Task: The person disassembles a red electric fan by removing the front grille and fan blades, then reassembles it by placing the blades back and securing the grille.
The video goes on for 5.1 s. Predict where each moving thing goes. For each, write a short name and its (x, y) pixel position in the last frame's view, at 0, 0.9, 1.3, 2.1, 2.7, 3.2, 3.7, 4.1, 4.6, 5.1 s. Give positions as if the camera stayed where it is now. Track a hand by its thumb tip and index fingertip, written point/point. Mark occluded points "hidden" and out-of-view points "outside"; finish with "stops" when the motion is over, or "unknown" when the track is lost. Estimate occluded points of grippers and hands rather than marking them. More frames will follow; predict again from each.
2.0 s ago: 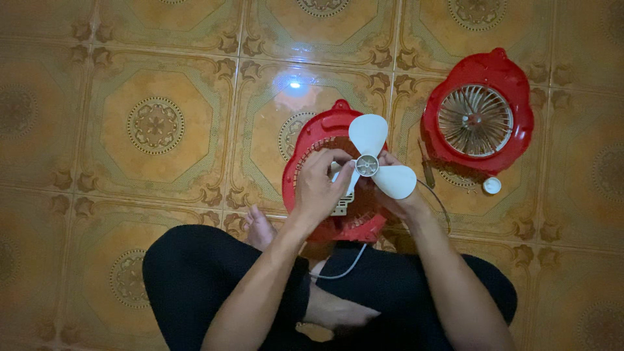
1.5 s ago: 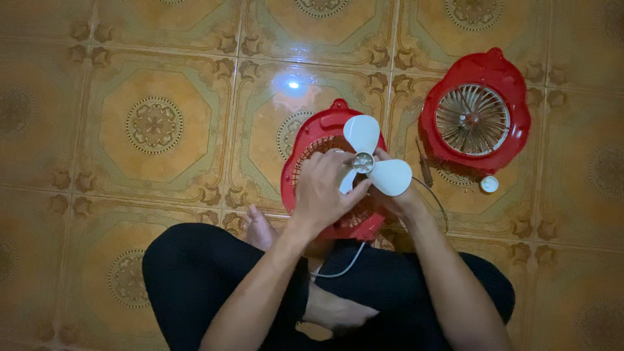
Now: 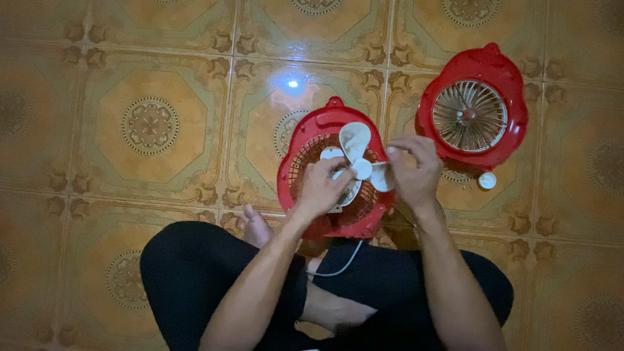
white three-blade fan propeller: (362, 169) (374, 155) (392, 137) (384, 144) (383, 144) (382, 144) (382, 145) (382, 145) (379, 147) (376, 151)
left hand: (355, 171)/(352, 163) (308, 139)/(312, 138) (336, 180)/(340, 174) (339, 181)/(341, 173) (342, 181)/(340, 176) (343, 182)/(342, 165) (348, 183)/(338, 168) (341, 179)/(339, 173) (343, 181)/(344, 170) (344, 182)/(336, 169)
right hand: (389, 149)/(390, 144) (372, 168)/(384, 148) (391, 147)/(400, 140) (383, 153)/(392, 141) (382, 154)/(389, 142) (381, 154)/(389, 142) (381, 154)/(388, 142) (380, 155)/(389, 143) (376, 158)/(385, 144) (373, 160)/(383, 148)

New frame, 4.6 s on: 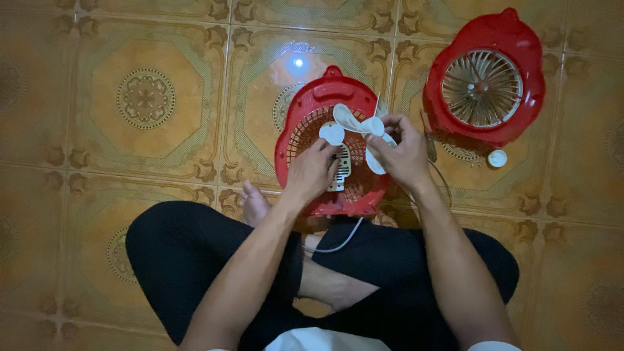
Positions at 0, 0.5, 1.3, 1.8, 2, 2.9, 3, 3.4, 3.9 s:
white three-blade fan propeller: (373, 127) (370, 131) (359, 145) (357, 147) (361, 145) (341, 154) stops
left hand: (338, 162)/(338, 152) (339, 163)/(331, 151) (340, 163)/(338, 148) (341, 159)/(335, 141) (320, 144)/(322, 134) (335, 153)/(328, 143) (335, 154)/(329, 146) stops
right hand: (370, 138)/(380, 124) (367, 140)/(377, 128) (353, 156)/(368, 139) (351, 159)/(366, 143) (356, 155)/(371, 136) (339, 167)/(348, 145) (339, 167)/(349, 146) (338, 168)/(347, 147) (349, 155)/(354, 150)

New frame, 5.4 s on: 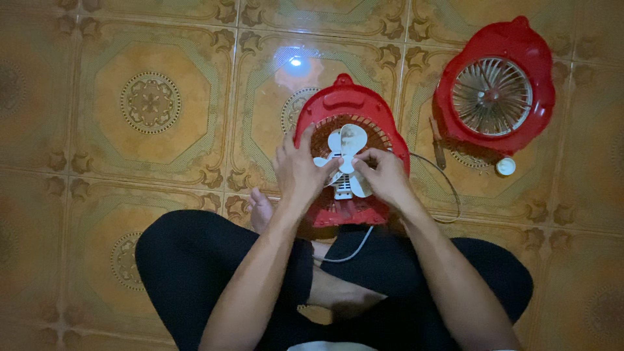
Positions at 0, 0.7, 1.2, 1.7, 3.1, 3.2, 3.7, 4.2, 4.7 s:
red bird-face front grille: (493, 93) (493, 93) (493, 93) (493, 93) (493, 93) (493, 93) (493, 93) (501, 87) (483, 84)
left hand: (341, 163)/(310, 124) (340, 159)/(308, 123) (333, 149)/(306, 120) (320, 147)/(296, 123) (349, 170)/(328, 130) (358, 176)/(344, 134) (439, 156)/(431, 118) (490, 154)/(491, 113) (486, 146)/(504, 120)
right hand: (354, 161)/(356, 162) (353, 161)/(357, 164) (357, 162)/(363, 162) (353, 179)/(355, 172) (360, 166)/(365, 153) (366, 164)/(371, 148) (458, 132)/(468, 120) (524, 124)/(550, 116) (506, 123)/(546, 117)

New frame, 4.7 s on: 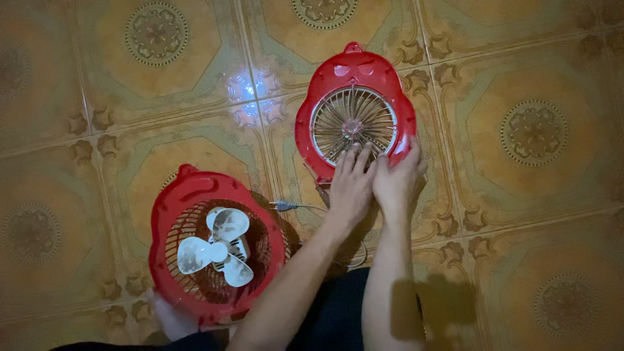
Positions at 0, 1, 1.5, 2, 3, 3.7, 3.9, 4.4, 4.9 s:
red bird-face front grille: (354, 123) (351, 136) (334, 182) (248, 212) (242, 215) (243, 215) (245, 213) (244, 215) (247, 210)
left hand: (374, 182)/(379, 154) (359, 225)/(358, 218) (314, 296)/(300, 298) (231, 319)/(188, 309) (216, 281)/(211, 277) (211, 281)/(209, 277) (216, 280)/(216, 275) (215, 277)/(212, 276) (220, 271)/(216, 268)
right hand: (382, 156)/(417, 139) (386, 168)/(382, 147) (346, 185)/(331, 166) (283, 197)/(287, 172) (259, 217)/(271, 194) (263, 213)/(277, 193) stops

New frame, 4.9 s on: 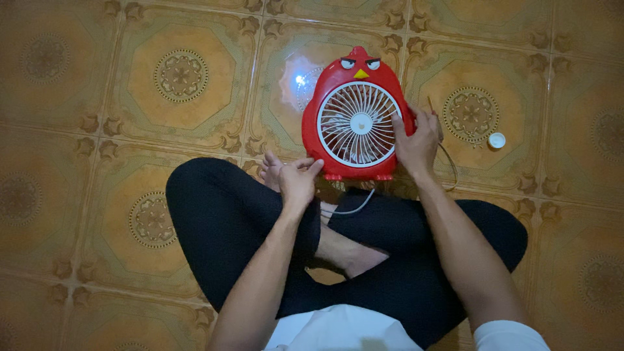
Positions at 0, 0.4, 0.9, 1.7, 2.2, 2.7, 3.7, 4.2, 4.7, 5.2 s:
left hand: (321, 162)/(311, 162) (320, 160)/(314, 160) (319, 152)/(296, 142) (305, 103)/(304, 113) (317, 93)/(308, 97) (320, 90)/(309, 100) (354, 132)/(336, 102) (353, 134)/(336, 104) (321, 118)/(306, 99) (319, 116)/(304, 101)
right hand: (396, 117)/(410, 106) (397, 118)/(410, 108) (398, 117)/(413, 110) (407, 113)/(401, 129) (396, 96)/(396, 102) (390, 96)/(391, 109) (361, 131)/(375, 103) (362, 134)/(375, 105) (389, 121)/(403, 102) (383, 121)/(393, 101)

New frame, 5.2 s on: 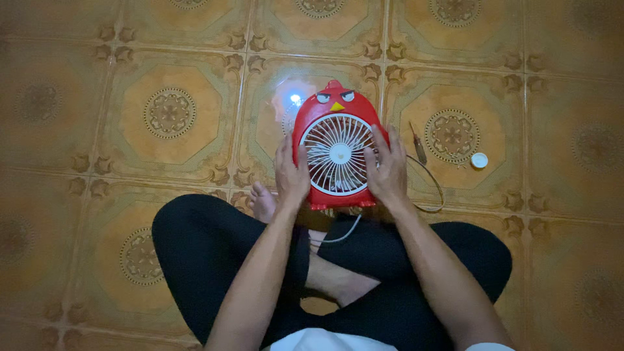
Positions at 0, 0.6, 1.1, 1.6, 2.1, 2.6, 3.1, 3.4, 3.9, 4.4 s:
red bird-face front grille: (338, 150) (339, 151) (340, 145) (334, 141) (320, 135) (306, 160) (310, 173) (313, 173) (316, 166) (322, 160)
red rear fan housing with motor: hidden hidden hidden (369, 125) (340, 127) (325, 132) (319, 139) (319, 137) (324, 130) (335, 126)
left hand: (303, 147)/(289, 132) (306, 148)/(288, 133) (298, 142)/(287, 129) (298, 136)/(286, 120) (351, 170)/(315, 143) (316, 156)/(314, 158) (299, 171)/(293, 163) (300, 171)/(295, 165) (300, 166)/(281, 160) (440, 183)/(436, 174)
right hand: (367, 150)/(376, 129) (381, 142)/(389, 141) (393, 133)/(398, 126) (375, 146)/(394, 132) (345, 172)/(364, 163) (329, 192)/(321, 179) (379, 144)/(389, 135) (372, 149)/(374, 137) (379, 146)/(381, 130) (480, 172)/(482, 168)

